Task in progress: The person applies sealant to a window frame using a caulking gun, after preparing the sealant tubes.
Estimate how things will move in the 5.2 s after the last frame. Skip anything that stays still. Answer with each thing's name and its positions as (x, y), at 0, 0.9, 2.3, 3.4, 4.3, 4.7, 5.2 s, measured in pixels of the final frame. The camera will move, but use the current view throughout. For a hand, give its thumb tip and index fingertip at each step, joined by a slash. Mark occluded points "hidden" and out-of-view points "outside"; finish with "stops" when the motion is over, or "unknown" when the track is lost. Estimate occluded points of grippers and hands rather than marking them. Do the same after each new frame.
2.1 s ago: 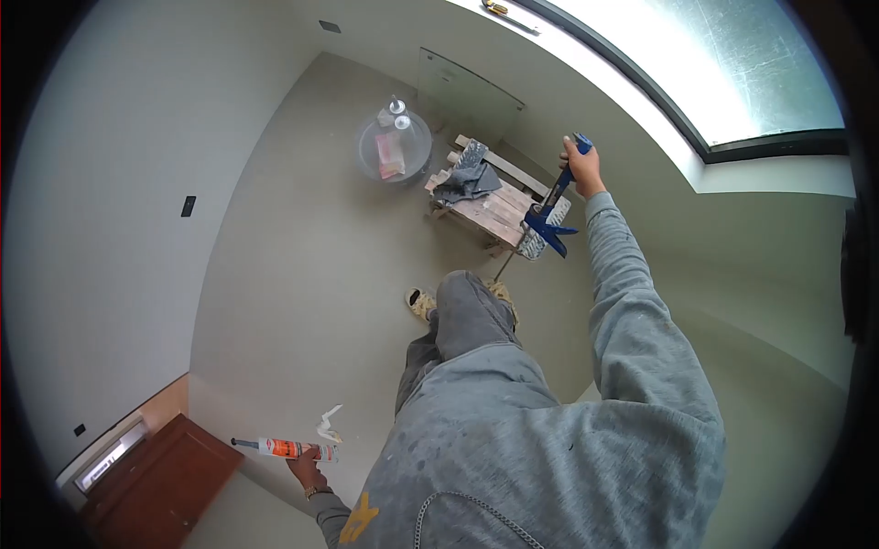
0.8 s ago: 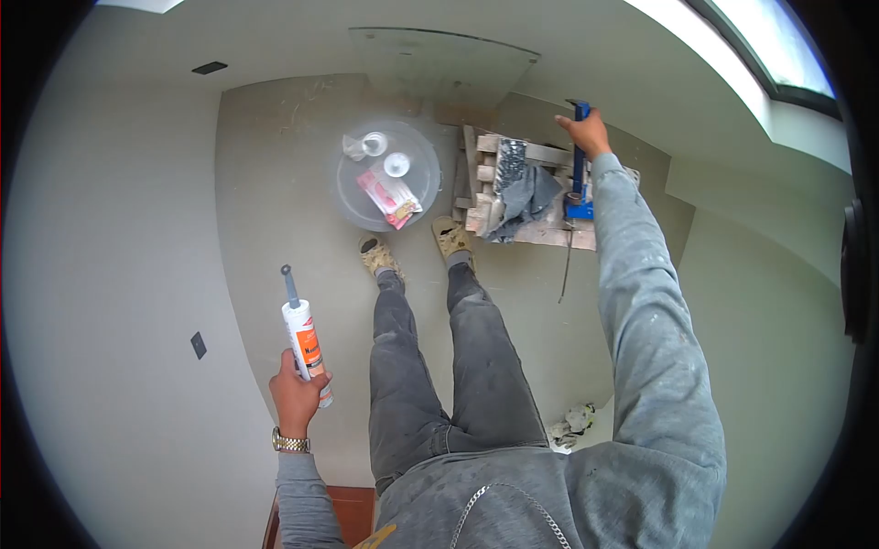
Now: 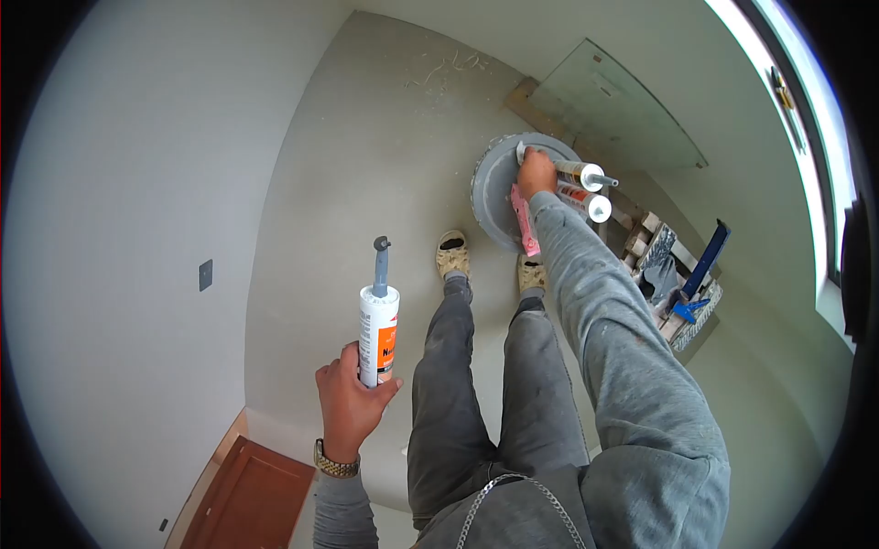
white and orange sealant tube: (379, 338) outside outside outside (488, 537) hidden hidden
gray nozzle with wide cut tip: (380, 266) outside outside outside (524, 529) (460, 510) (372, 469)
crumpled white wipe: (522, 151) hidden outside outside hidden hidden hidden
left hand: (396, 380)/(369, 350) outside outside outside (480, 539)/(484, 536) (453, 486)/(453, 480) (343, 443)/(337, 436)

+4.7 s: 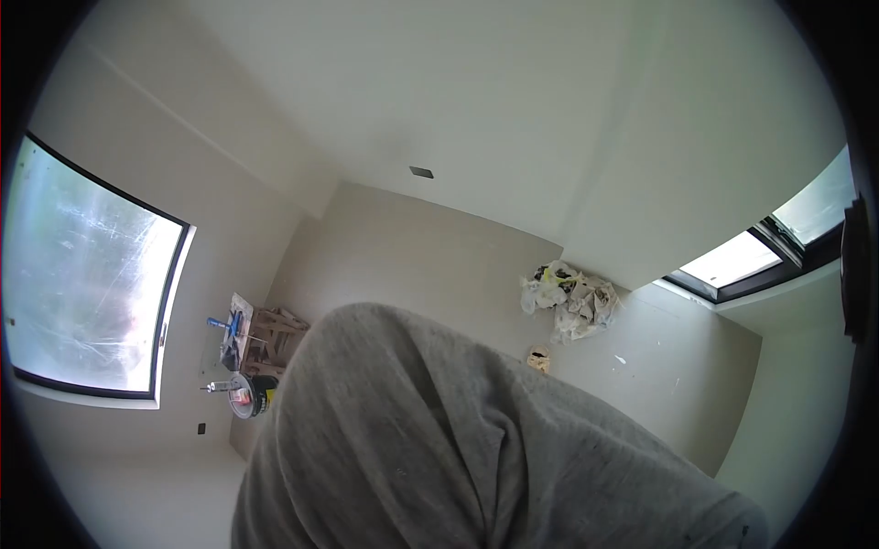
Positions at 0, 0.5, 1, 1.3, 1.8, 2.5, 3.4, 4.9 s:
white and orange sealant tube: hidden hidden hidden (242, 522) (196, 502) (169, 443) (237, 392) (230, 394)
gray nozzle with wide cut tip: (325, 463) (326, 519) outside (212, 535) (183, 511) (148, 445) (215, 389) (179, 388)
gray nozzle with narrow tip: (200, 378) (200, 378) (200, 378) (200, 378) (200, 378) (200, 378) (202, 379) (179, 373)
left hand: (360, 456)/(358, 454) (391, 531)/(387, 532) (383, 529)/(382, 531) (248, 516)/(250, 518) (198, 505)/(201, 498) (173, 441)/(177, 442) (243, 392)/(242, 398) (187, 387)/(194, 382)
right hand: (200, 417)/(189, 395) outside outside (233, 459)/(240, 459) (182, 431)/(188, 434) (177, 362)/(182, 364) (204, 381)/(203, 378) (178, 372)/(182, 375)

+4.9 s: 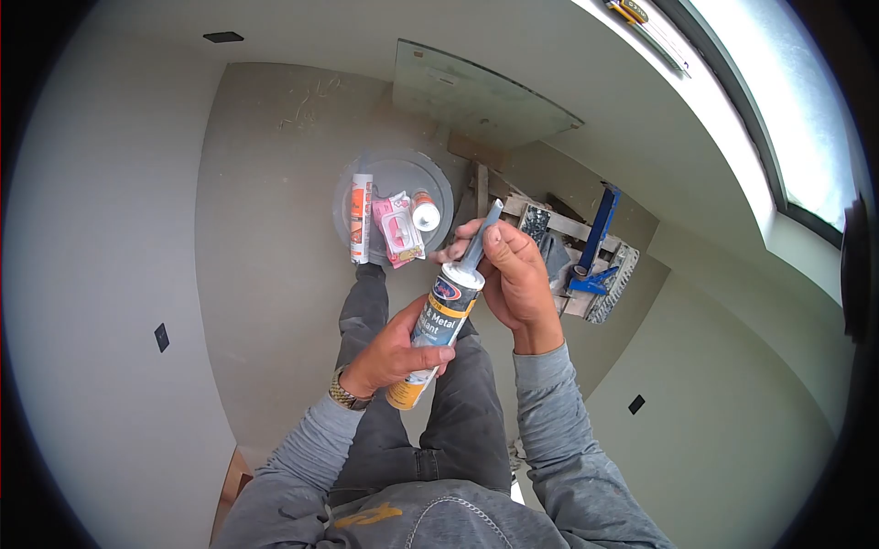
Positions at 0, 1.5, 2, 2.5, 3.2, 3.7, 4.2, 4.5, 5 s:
black and yellow sealant tube: (434, 334) outside outside outside outside outside outside outside (345, 522)
gray nozzle with narrow tip: (482, 235) outside outside outside (517, 538) hidden hidden hidden hidden
left hand: (453, 357)/(459, 322) outside outside outside outside outside outside outside (368, 539)/(335, 529)
right hand: (488, 230)/(465, 233) outside outside outside (521, 543)/(519, 538) (493, 492)/(491, 488) (525, 484)/(524, 480) (528, 477)/(524, 473) (413, 333)/(421, 330)

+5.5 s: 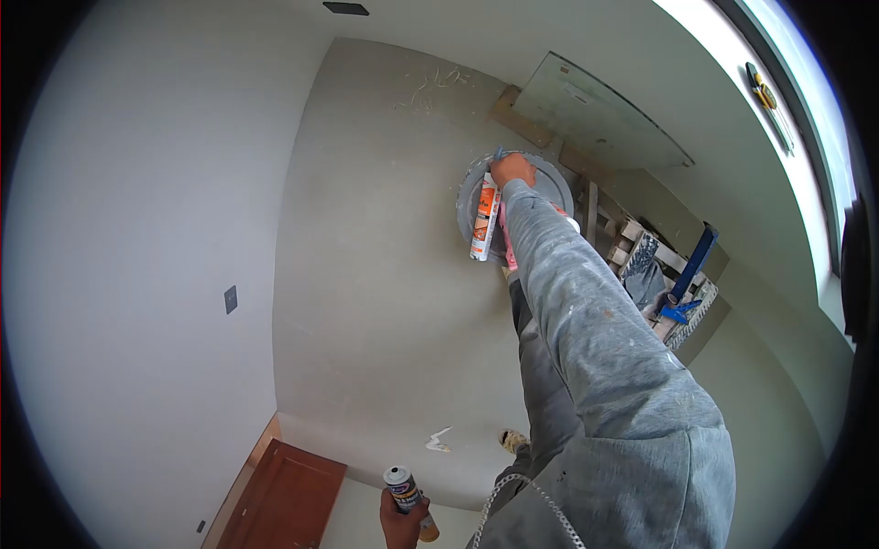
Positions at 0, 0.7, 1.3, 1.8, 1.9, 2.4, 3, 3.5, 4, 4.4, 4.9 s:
white and orange sealant tube: (485, 217) (424, 446) outside outside outside outside outside stops
black and yellow sealant tube: (409, 502) outside outside outside outside outside outside stops
gray nozzle with wide cut tip: (499, 156) outside hidden hidden hidden hidden hidden hidden hidden hidden hidden
left hand: (424, 499)/(410, 491) outside/(468, 514) outside outside outside outside outside outside stops
right hand: (495, 161)/(509, 162) (412, 493)/(393, 464) unknown

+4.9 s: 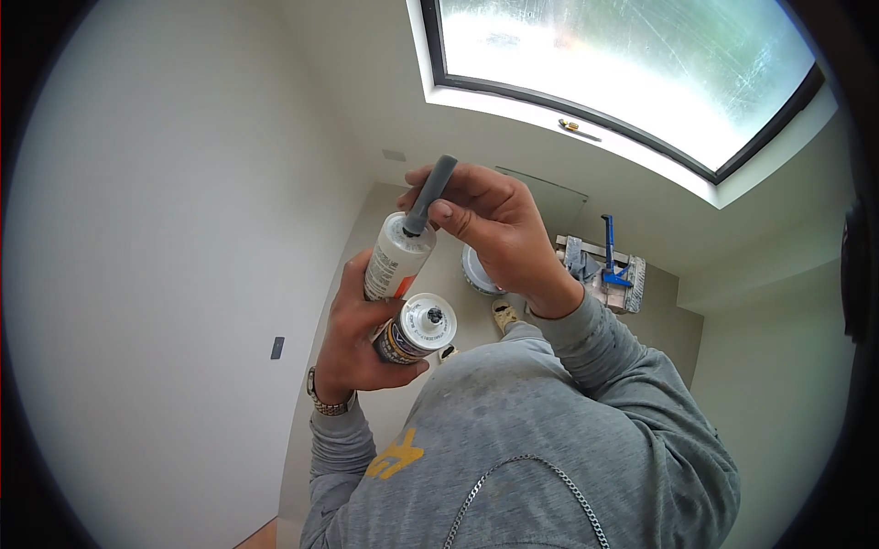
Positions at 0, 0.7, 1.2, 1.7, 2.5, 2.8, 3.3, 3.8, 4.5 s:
white and orange sealant tube: (398, 259) (399, 257) (404, 252) (403, 243) (396, 232) (389, 221) (371, 211) (380, 221) (451, 234)
black and yellow sealant tube: (411, 332) (411, 331) (413, 327) (411, 325) (400, 324) (405, 301) (400, 286) (407, 293) (444, 301)
gray nozzle with wide cut tip: (430, 194) (441, 183) (447, 182) (447, 181) (496, 149) (473, 174) (446, 213) (449, 223) (501, 230)
left hand: (418, 364)/(416, 311) (422, 360)/(418, 306) (425, 358)/(421, 304) (419, 357)/(417, 306) (415, 354)/(414, 301) (420, 333)/(409, 279) (418, 317)/(401, 263) (421, 323)/(403, 274) (461, 328)/(437, 285)
right hand: (434, 210)/(413, 183) (451, 195)/(427, 173) (451, 188)/(441, 176) (446, 194)/(443, 171) (494, 148)/(488, 144) (488, 170)/(467, 164) (448, 224)/(438, 207) (440, 238)/(438, 222) (493, 258)/(484, 239)

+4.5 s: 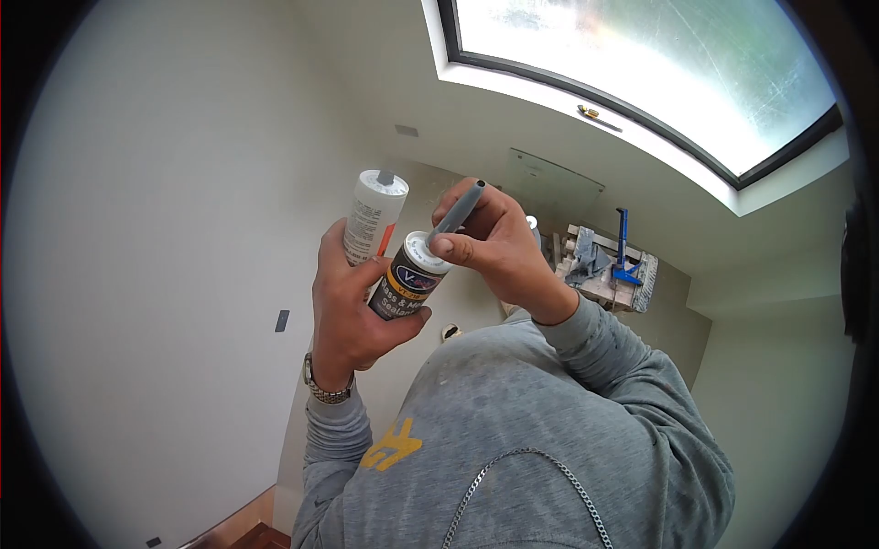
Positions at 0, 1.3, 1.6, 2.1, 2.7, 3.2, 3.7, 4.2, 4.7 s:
white and orange sealant tube: (374, 217) (363, 350) (375, 371) (352, 399) (534, 453) (557, 495) (548, 509) stops
black and yellow sealant tube: (407, 283) (412, 310) (412, 312) (382, 310) (356, 359) (371, 390) (457, 505) (513, 390) (492, 220)
gray nozzle with wide cut tip: (456, 214) (377, 244) (364, 257) (330, 285) (298, 338) (305, 367) (408, 532) (538, 443) (534, 219)
left hand: (422, 312)/(400, 266) (434, 308)/(395, 314) (434, 308)/(400, 322) (400, 307)/(375, 332) (538, 419)/(535, 428) (567, 484)/(574, 493) (469, 468)/(474, 501) (494, 386)/(514, 396) (489, 235)/(503, 233)
right hand: (439, 243)/(442, 222) (393, 253)/(361, 259) (371, 260)/(349, 281) (332, 283)/(344, 314) (298, 333)/(301, 351) (304, 362)/(304, 377) (411, 524)/(423, 529) (535, 429)/(555, 416) (530, 216)/(526, 210)

